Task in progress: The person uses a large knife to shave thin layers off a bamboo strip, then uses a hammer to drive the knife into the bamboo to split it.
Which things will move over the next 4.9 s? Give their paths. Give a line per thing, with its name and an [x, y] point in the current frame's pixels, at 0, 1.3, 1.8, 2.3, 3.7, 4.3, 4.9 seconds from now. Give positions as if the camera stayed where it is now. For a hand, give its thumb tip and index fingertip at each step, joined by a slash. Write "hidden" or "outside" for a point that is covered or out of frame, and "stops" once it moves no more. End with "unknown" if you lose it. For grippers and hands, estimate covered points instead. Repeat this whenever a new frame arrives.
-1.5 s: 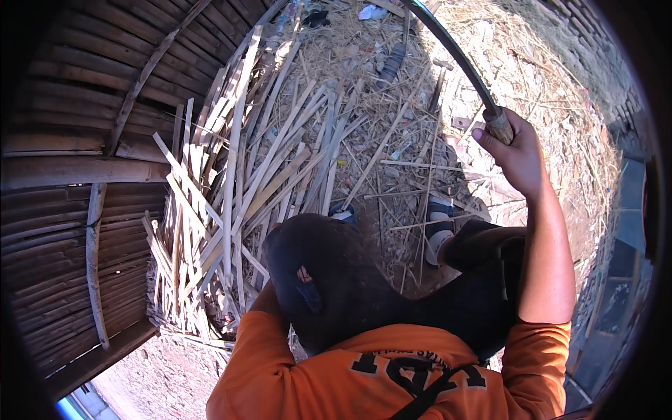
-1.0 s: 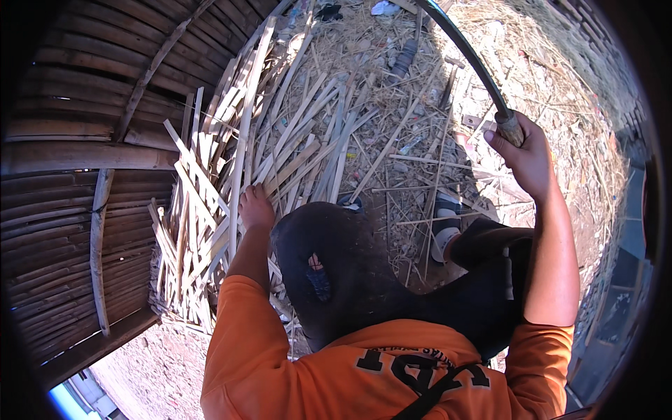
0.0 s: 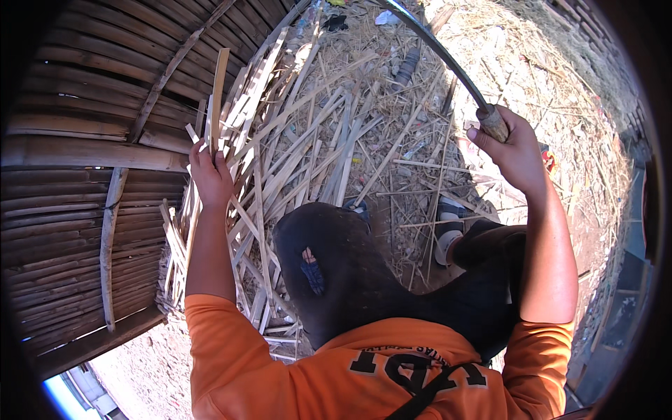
large knife with wooden handle: [454, 66] [349, 58] [374, 54] [446, 60] [335, 80] [350, 108] [365, 80]
flat bamboo strip: [216, 110] [258, 77] [267, 94] [304, 74] [271, 94] [287, 87] [274, 95]
left hand: [219, 151]/[211, 143] [87, 149]/[181, 75] [79, 212]/[160, 123] [130, 24]/outside [148, 67]/[177, 38] [156, 57]/[190, 24] [113, 96]/[186, 40]
right hand: [471, 134]/[479, 127] [375, 155]/[389, 135] [399, 127]/[409, 113] [452, 140]/[456, 126] [392, 174]/[394, 151] [396, 174]/[400, 155] [401, 163]/[404, 137]

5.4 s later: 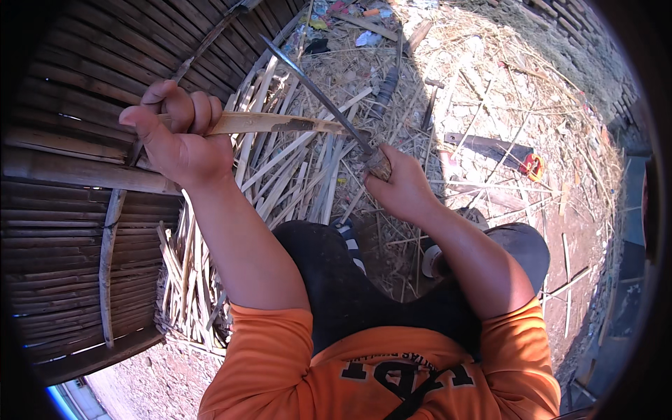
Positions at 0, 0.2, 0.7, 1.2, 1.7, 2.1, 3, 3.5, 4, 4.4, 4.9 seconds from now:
large knife with wooden handle: [331, 107] [339, 127] [377, 109] [384, 122] [374, 131] [334, 120] [333, 106] [336, 120] [343, 124] [366, 96] [353, 97]
flat bamboo strip: [249, 123] [269, 112] [284, 96] [297, 93] [295, 96] [288, 97] [289, 98] [286, 99] [291, 101] [275, 114] [261, 116]
left hand: [115, 128]/[173, 82] [138, 105]/[206, 61] [135, 83]/[216, 33] [152, 78]/[261, 19] [118, 106]/[227, 73] [118, 108]/[213, 75] [115, 102]/[203, 84] [116, 97]/[198, 89] [120, 77]/[198, 91] [99, 89]/[159, 119] [110, 87]/[153, 121]
right hand: [369, 183]/[374, 164] [374, 185]/[377, 167] [381, 178]/[384, 169] [389, 170]/[396, 160] [387, 178]/[393, 165] [365, 182]/[370, 167] [364, 183]/[367, 166] [371, 183]/[375, 168] [370, 189]/[372, 171] [375, 177]/[380, 161] [367, 174]/[370, 159]

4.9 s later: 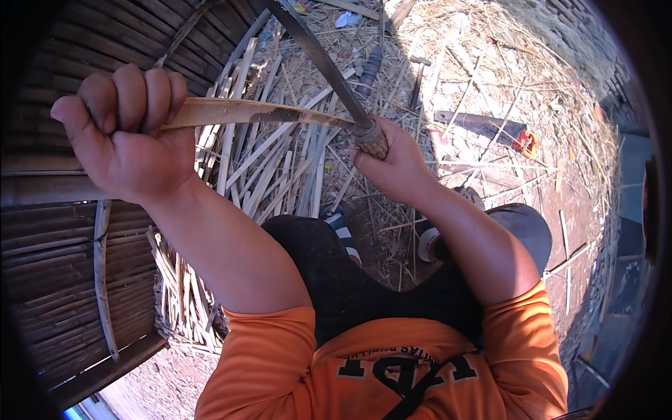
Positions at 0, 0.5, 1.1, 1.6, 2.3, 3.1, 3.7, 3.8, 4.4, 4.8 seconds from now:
large knife with wooden handle: [334, 79] [341, 84] [309, 91] [322, 109] [349, 82] [371, 67] [326, 100] [325, 97] [320, 92] [309, 101]
flat bamboo strip: [226, 110] [234, 110] [226, 109] [229, 106] [239, 86] [240, 85] [253, 82] [252, 79] [243, 84] [236, 86]
left hand: [60, 107]/[109, 133] [72, 91]/[117, 126] [71, 91]/[115, 115] [69, 101]/[115, 109] [86, 74]/[117, 35] [54, 108]/[113, 52] [87, 72]/[160, 72] [84, 75]/[152, 75] [89, 83]/[141, 82] [88, 90]/[134, 88]
right hand: [354, 161]/[357, 145] [359, 162]/[362, 146] [348, 167]/[351, 147] [354, 175]/[361, 162] [370, 149]/[374, 134] [387, 132]/[391, 123] [358, 169]/[360, 149] [358, 168]/[359, 150] [366, 156]/[371, 134] [355, 171]/[357, 152]

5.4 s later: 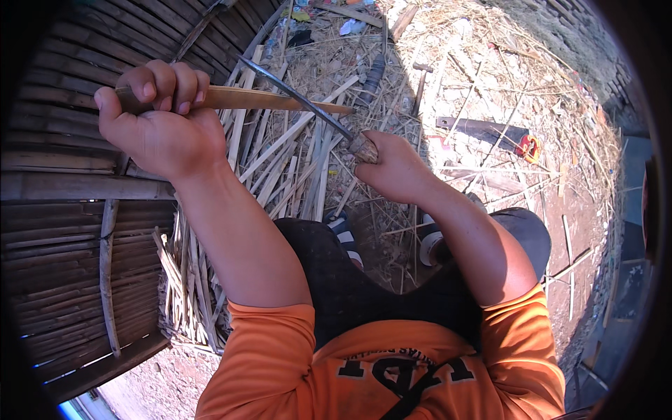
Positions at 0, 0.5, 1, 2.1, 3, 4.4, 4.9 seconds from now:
large knife with wooden handle: [312, 107] [321, 103] [320, 104] [327, 107] [332, 75] [312, 108] [329, 111]
left hand: [104, 94]/[149, 97] [104, 85]/[162, 92] [106, 85]/[164, 100] [111, 80]/[165, 92] [111, 84]/[158, 90] [97, 113]/[132, 115] [99, 110]/[133, 119]
right hand: [360, 167]/[361, 146] [363, 165]/[366, 145] [359, 171]/[362, 154] [363, 171]/[366, 151] [357, 155]/[361, 137] [348, 159]/[351, 143] [357, 156]/[361, 143]

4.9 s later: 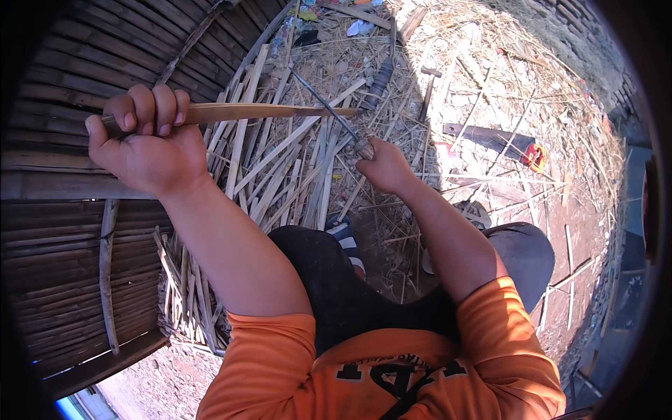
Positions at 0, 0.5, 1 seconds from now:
large knife with wooden handle: [336, 117] [339, 130] [349, 130]

